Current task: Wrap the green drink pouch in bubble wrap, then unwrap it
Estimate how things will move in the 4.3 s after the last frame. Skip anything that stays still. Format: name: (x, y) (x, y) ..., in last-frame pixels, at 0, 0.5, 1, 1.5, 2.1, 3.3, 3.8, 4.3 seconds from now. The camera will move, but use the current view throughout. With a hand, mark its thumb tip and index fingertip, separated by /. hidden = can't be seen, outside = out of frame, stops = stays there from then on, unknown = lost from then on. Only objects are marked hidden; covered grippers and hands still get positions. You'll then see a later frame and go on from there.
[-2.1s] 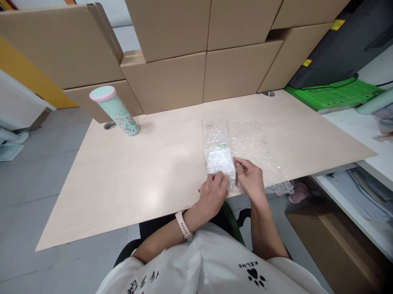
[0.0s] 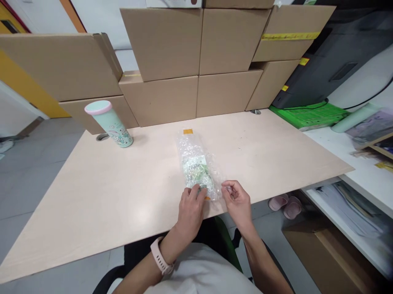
green drink pouch: (197, 172) (198, 173) (198, 175) (200, 185) (210, 191) (192, 171) (190, 174) (183, 170)
clear bubble wrap sheet: (199, 166) (199, 165) (199, 166) (198, 174) (210, 199) (192, 176) (190, 177) (194, 158)
left hand: (195, 198)/(206, 191) (198, 199)/(208, 188) (198, 199)/(206, 201) (178, 197)/(203, 185) (190, 187)/(199, 162) (194, 177)/(191, 159) (180, 176)/(182, 169) (164, 164)/(161, 155)
right hand: (223, 187)/(223, 186) (211, 197)/(207, 199) (209, 183)/(210, 183) (203, 186)/(200, 176) (215, 196)/(213, 182) (194, 175)/(193, 160) (201, 173)/(205, 161) (224, 147)/(216, 140)

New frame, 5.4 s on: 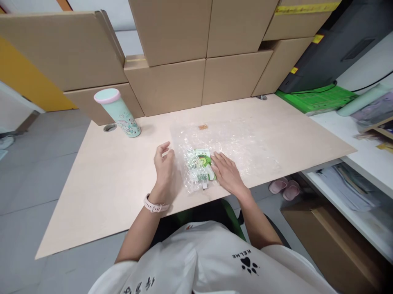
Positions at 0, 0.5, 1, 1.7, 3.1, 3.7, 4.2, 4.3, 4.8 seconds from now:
green drink pouch: (200, 166) (207, 162) (207, 166) (203, 157) (205, 163) (219, 161) (209, 169) (206, 168) (183, 175)
clear bubble wrap sheet: (221, 154) (234, 151) (228, 152) (229, 153) (239, 151) (244, 148) (235, 155) (235, 154) (210, 156)
left hand: (171, 151)/(170, 143) (203, 166)/(206, 152) (221, 164)/(223, 146) (171, 162)/(176, 153) (197, 166)/(194, 146) (232, 179)/(233, 167) (198, 172)/(195, 162) (198, 175)/(190, 163) (191, 189)/(167, 169)
right hand: (212, 166)/(209, 156) (212, 163)/(216, 157) (212, 163)/(215, 162) (208, 158)/(214, 157) (211, 174)/(203, 168) (234, 162)/(234, 158) (224, 173)/(216, 168) (221, 173)/(213, 167) (196, 180)/(190, 177)

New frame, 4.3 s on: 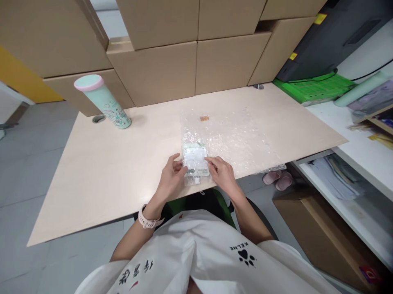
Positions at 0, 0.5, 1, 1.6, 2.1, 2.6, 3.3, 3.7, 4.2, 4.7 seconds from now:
green drink pouch: (196, 160) (172, 166) (194, 155) (195, 157) (181, 158) (196, 153) (198, 156) stops
clear bubble wrap sheet: (225, 145) (200, 148) (206, 145) (206, 145) (190, 148) (197, 146) stops
left hand: (187, 167)/(180, 155) (178, 180)/(156, 161) (204, 176)/(204, 166) (193, 171)/(185, 155) (191, 177)/(183, 160) (209, 167)/(211, 159) (214, 178)/(213, 164) (209, 176)/(207, 160) (206, 174)/(209, 173) (201, 174)/(205, 175)
right hand: (210, 164)/(203, 159) (185, 171)/(180, 169) (208, 169)/(202, 165) (206, 166)/(203, 159) (191, 175)/(183, 170) (206, 185)/(201, 188) (220, 157)/(222, 162) (208, 169)/(209, 173) (218, 159)/(218, 159) (203, 158)/(208, 159)

